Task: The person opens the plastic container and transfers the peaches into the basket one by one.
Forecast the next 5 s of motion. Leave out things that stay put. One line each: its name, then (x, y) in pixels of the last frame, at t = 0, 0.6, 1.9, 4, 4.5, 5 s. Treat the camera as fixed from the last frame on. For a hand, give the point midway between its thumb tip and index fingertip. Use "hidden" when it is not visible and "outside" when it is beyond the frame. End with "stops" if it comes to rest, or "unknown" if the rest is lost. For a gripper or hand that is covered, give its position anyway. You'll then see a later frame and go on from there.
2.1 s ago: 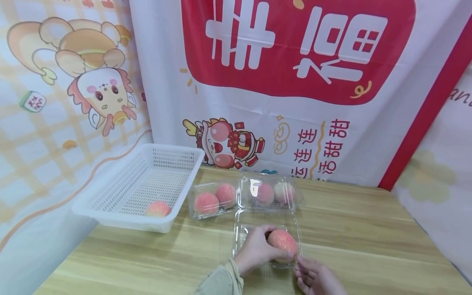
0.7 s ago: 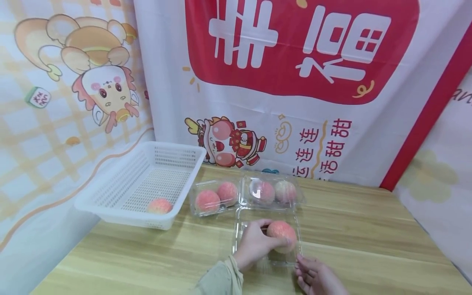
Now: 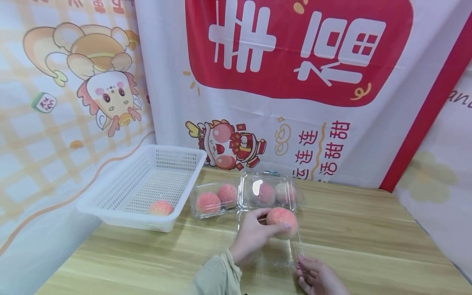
pink and yellow peach: (282, 222) (277, 208) (201, 156) (135, 199) (142, 201) (142, 201)
left hand: (281, 217) (272, 202) (199, 152) (137, 199) (136, 186) (151, 158)

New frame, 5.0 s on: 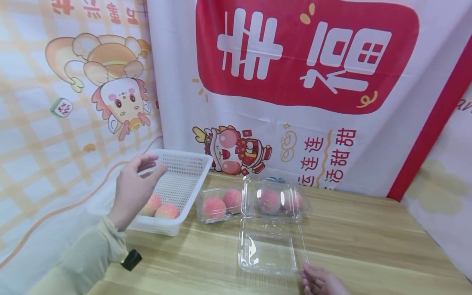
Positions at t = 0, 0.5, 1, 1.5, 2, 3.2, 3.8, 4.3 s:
clear plastic clamshell container: (271, 229) (271, 230) (266, 236) (264, 244) (263, 246) (263, 245) (273, 239) (301, 223)
left hand: (160, 162) (207, 206) (220, 228) (232, 241) (231, 243) (232, 242) (244, 240) (274, 212)
right hand: (297, 266) (297, 265) (295, 265) (294, 265) (297, 265) (295, 264) (310, 259) (340, 235)

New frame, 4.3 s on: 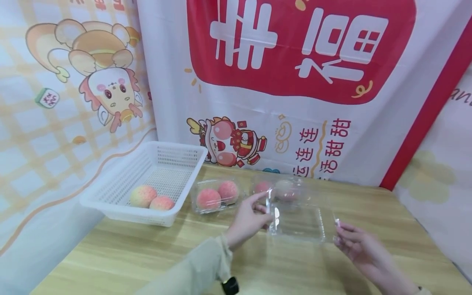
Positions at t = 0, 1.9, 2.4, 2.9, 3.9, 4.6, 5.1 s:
clear plastic clamshell container: (295, 215) (334, 211) (339, 207) stops
left hand: (267, 204) (309, 214) (294, 215) (269, 213) (256, 201) (256, 195) (256, 195)

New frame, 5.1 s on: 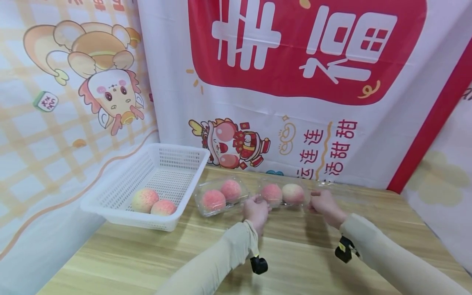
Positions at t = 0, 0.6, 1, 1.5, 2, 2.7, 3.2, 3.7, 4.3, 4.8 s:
clear plastic clamshell container with two peaches: (283, 196) (287, 194) (289, 192) (287, 195) (286, 207) (274, 224) (267, 232) stops
left hand: (258, 199) (265, 195) (262, 193) (259, 195) (255, 206) (239, 222) (235, 231) (234, 230) (232, 229) (250, 221)
right hand: (307, 199) (314, 200) (315, 198) (314, 202) (315, 214) (307, 232) (298, 239) (296, 241) (291, 253) (288, 255)

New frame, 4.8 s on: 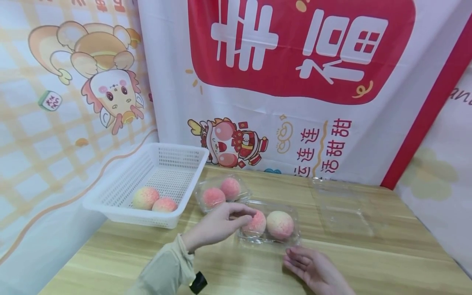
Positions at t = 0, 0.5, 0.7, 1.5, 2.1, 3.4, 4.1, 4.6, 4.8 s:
left hand: (251, 215) (262, 227) stops
right hand: (287, 248) (288, 246) (289, 246) (285, 245) (285, 245) (281, 241) (275, 242) stops

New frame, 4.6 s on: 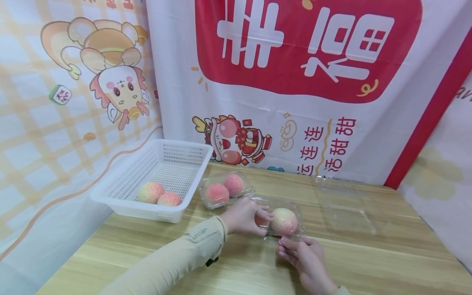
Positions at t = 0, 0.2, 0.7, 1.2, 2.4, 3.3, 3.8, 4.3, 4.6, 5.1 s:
left hand: (267, 225) (267, 225) (265, 225) (266, 223) (270, 205) (270, 211) (274, 208) stops
right hand: (278, 239) (278, 238) (278, 239) (279, 240) (282, 238) (296, 236) stops

